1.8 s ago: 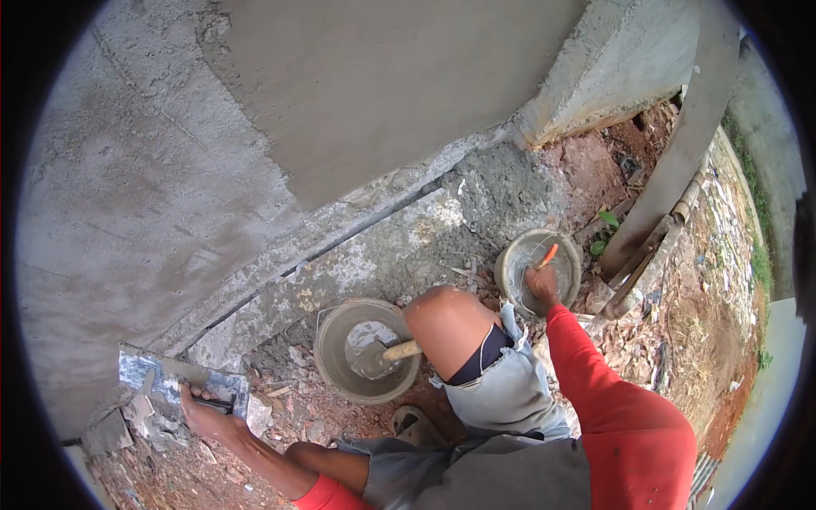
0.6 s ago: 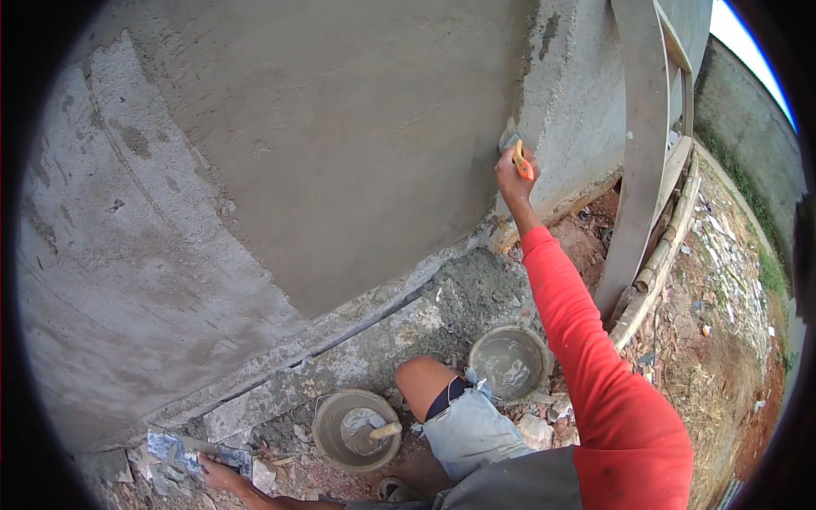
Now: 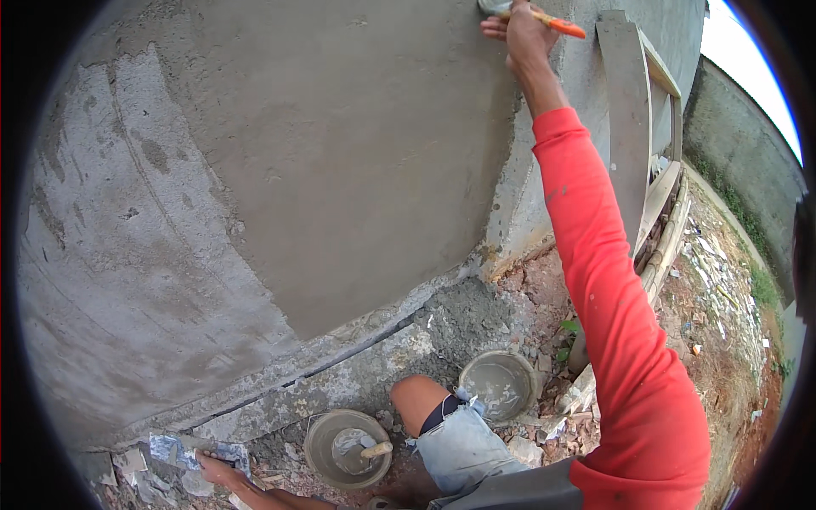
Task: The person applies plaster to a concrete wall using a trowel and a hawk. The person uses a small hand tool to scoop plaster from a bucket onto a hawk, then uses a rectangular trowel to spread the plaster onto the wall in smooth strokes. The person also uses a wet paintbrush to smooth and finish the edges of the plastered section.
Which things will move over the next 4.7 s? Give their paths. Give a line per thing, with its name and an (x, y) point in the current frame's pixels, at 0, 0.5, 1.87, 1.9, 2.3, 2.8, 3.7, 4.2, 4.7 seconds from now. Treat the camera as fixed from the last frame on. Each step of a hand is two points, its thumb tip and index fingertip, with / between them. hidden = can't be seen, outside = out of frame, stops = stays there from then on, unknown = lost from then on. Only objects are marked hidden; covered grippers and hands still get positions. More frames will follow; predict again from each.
orange-handled paintbrush: (533, 15) hidden hidden hidden (501, 195) (507, 204) (502, 394) (491, 292) (512, 172)
rectangular metal plastering trowel: (199, 454) (194, 456) (191, 452) (190, 454) (199, 445) (188, 479) (197, 451) stops
left hand: (192, 444)/(202, 446) (190, 450)/(201, 452) (184, 441)/(193, 442) (185, 442)/(194, 444) (190, 440)/(199, 445) (179, 472)/(190, 478) (186, 443)/(195, 448) (184, 446)/(193, 452) (184, 450)/(194, 455)
right hand: (517, 7)/(507, 9) outside outside outside (491, 179)/(496, 172) (496, 196)/(502, 190) (497, 385)/(502, 378) (483, 281)/(480, 280) (493, 156)/(489, 151)

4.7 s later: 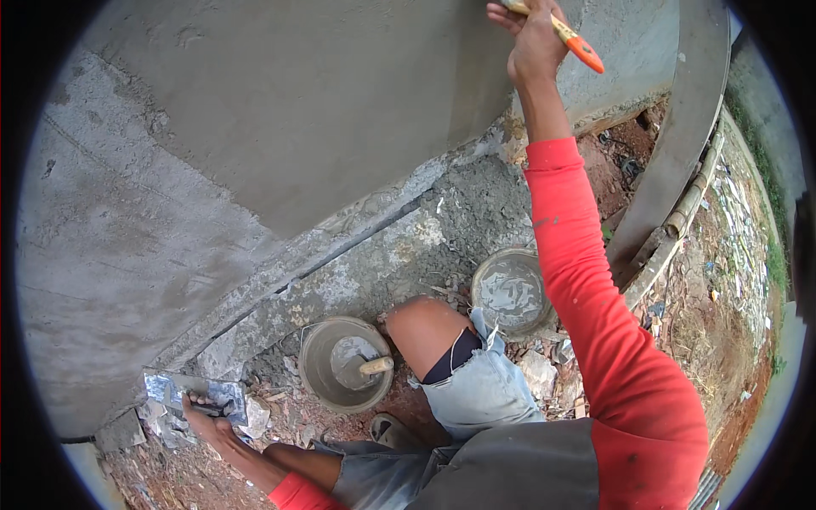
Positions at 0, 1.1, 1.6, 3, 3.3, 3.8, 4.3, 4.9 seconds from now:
orange-handled paintbrush: (555, 25) (463, 149) (478, 110) outside outside (509, 10) (541, 46) (451, 148)
rectangular metal plastering trowel: (195, 395) (193, 421) (195, 437) (207, 394) (206, 399) (207, 386) (205, 385) (198, 407)
left hand: (182, 392)/(190, 396) (180, 416)/(188, 418) (179, 434)/(187, 432) (194, 392)/(201, 396) (192, 390)/(199, 394) (195, 378)/(202, 381) (193, 377)/(201, 381) (187, 406)/(194, 406)
right hand: (529, 2)/outside (461, 135)/(464, 136) (471, 96)/(469, 91) outside outside unknown

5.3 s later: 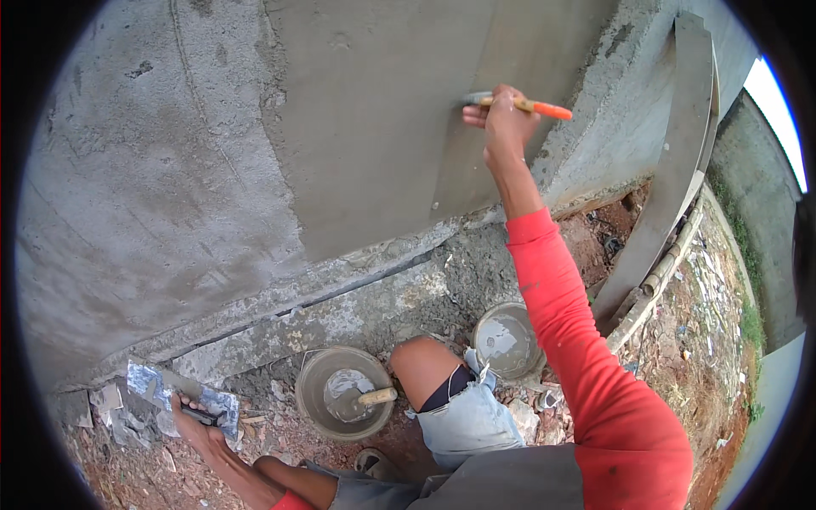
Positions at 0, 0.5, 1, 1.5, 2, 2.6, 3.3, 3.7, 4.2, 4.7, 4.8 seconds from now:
orange-handled paintbrush: (516, 105) (464, 181) (471, 169) (520, 342) (506, 251) outside (379, 200) (391, 150) (403, 226) (415, 69) (408, 158)
rectangular metal plastering trowel: (184, 397) (186, 398) (188, 398) (194, 384) (196, 377) (198, 386) (198, 387) (199, 379) (200, 380) (208, 358) (208, 361)
left hand: (172, 389)/(180, 394) (172, 391)/(180, 393) (176, 389)/(184, 393) (182, 377)/(188, 381) (185, 370)/(192, 375) (188, 377)/(195, 381) (187, 381)/(194, 384) (187, 371)/(194, 374) (188, 374)/(197, 378) (197, 352)/(205, 357) (197, 352)/(205, 356)
right hand: (499, 85)/(492, 85) (457, 157)/(456, 147) (463, 153)/(458, 150) (517, 332)/(519, 330) (486, 251)/(488, 242) outside (380, 195)/(362, 185) (393, 142)/(376, 118) (409, 217)/(393, 208) (423, 66)/(398, 45) (420, 129)/(394, 113)

